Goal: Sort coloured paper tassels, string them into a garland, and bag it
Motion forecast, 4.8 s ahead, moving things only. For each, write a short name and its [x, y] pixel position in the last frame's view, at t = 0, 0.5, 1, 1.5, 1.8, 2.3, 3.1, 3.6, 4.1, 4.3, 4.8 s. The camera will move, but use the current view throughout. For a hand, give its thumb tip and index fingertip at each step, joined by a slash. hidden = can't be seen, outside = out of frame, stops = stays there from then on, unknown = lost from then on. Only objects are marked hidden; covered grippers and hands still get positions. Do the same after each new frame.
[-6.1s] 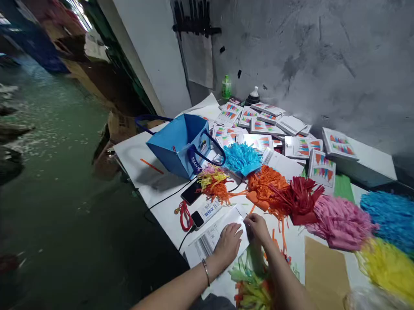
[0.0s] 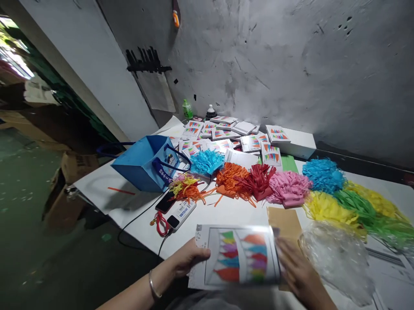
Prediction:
white printed garland box: [236, 256] [236, 243] [238, 232] [237, 249] [234, 260] [236, 260] [235, 269] [235, 272] [235, 272] [235, 272] [238, 276]
left hand: [212, 256]/[223, 237] [218, 250]/[223, 249] [219, 250]/[224, 247] [227, 256]/[227, 235] [225, 242]/[218, 221] [223, 230]/[226, 231] [237, 242]/[233, 243] [238, 242]/[238, 237] [238, 241]/[239, 238] [239, 241]/[239, 238] [245, 252]/[240, 226]
right hand: [290, 264]/[287, 248] [215, 237]/[220, 221] [242, 242]/[248, 234] [241, 256]/[246, 246] [250, 256]/[260, 240] [260, 254]/[260, 248] [255, 255]/[253, 246] [261, 256]/[254, 245] [256, 257]/[249, 242] [257, 251]/[249, 241] [253, 251]/[245, 243]

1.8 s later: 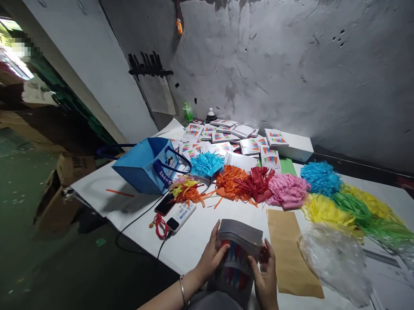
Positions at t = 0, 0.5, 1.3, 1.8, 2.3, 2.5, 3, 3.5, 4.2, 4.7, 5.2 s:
white printed garland box: [235, 261] [237, 261] [237, 270] [237, 272] [237, 272] [237, 272] [240, 276] [242, 276] [245, 275] [250, 278] [241, 261]
left hand: [226, 243]/[219, 222] [225, 231]/[227, 232] [238, 242]/[235, 243] [240, 243]/[240, 238] [240, 241]/[240, 238] [240, 242]/[241, 239] [247, 252]/[241, 226] [242, 248]/[239, 230] [256, 260]/[265, 262] [252, 251]/[259, 249] [243, 219]/[243, 221]
right hand: [251, 257]/[261, 241] [261, 255]/[261, 248] [257, 255]/[254, 246] [262, 256]/[255, 245] [257, 257]/[251, 242] [258, 251]/[250, 241] [255, 250]/[246, 244] [259, 257]/[249, 249] [266, 257]/[255, 246] [264, 263]/[257, 245] [261, 245]/[260, 230]

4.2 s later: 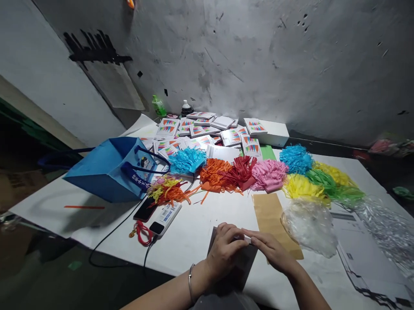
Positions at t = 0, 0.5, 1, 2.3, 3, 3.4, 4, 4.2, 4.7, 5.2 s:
white printed garland box: [233, 261] [238, 262] [230, 249] [242, 233] [249, 224] [245, 227] [245, 229] stops
left hand: [242, 244]/[250, 245] [238, 238]/[245, 234] [228, 210]/[229, 212] [253, 205]/[250, 208] [264, 202]/[262, 205] [262, 203]/[262, 206] stops
right hand: [251, 240]/[241, 232] [250, 245]/[242, 231] [247, 230]/[245, 216] [275, 208]/[278, 203] [270, 207]/[268, 200] [264, 205]/[261, 206] [263, 208]/[263, 209] stops

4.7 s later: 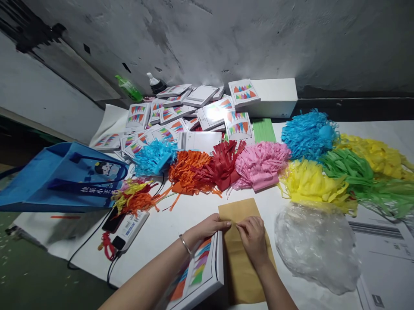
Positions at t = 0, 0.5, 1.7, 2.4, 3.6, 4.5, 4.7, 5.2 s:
white printed garland box: [197, 273] [197, 274] outside outside outside outside outside outside
left hand: [233, 226]/[239, 225] [233, 226]/[238, 226] [137, 309]/[153, 288] outside/[138, 302] [135, 304]/[143, 301] [134, 307]/[141, 303] outside outside
right hand: [241, 224]/[239, 228] [240, 225]/[237, 228] [159, 299]/[171, 294] outside outside [159, 304]/[152, 297] [160, 309]/[158, 301] outside

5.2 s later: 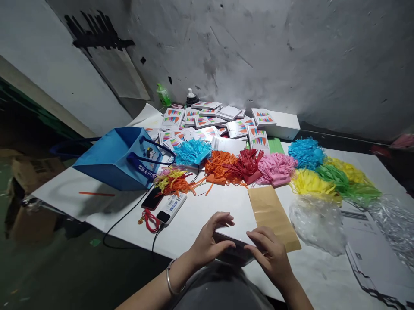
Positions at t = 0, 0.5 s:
left hand: [234, 243]/[233, 221] [240, 262]/[242, 245]
right hand: [250, 244]/[247, 234] [258, 254]/[250, 246]

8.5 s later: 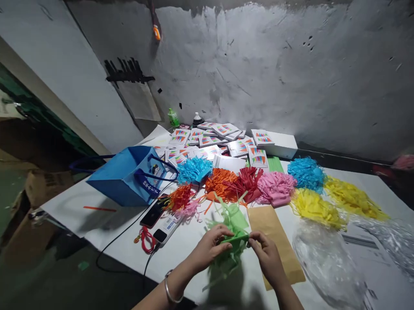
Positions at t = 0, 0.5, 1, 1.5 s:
bright green tassel bundle: [230, 245] [231, 253] [237, 277] [229, 258]
light green tassel bundle: [230, 220] [228, 232] [224, 240] [267, 221]
left hand: [232, 245]/[233, 244] [233, 245]/[231, 253] [241, 307]/[242, 307] [219, 261]/[219, 269]
right hand: [248, 240]/[246, 243] [251, 251]/[248, 248] [235, 249]/[238, 241] [283, 224]/[283, 227]

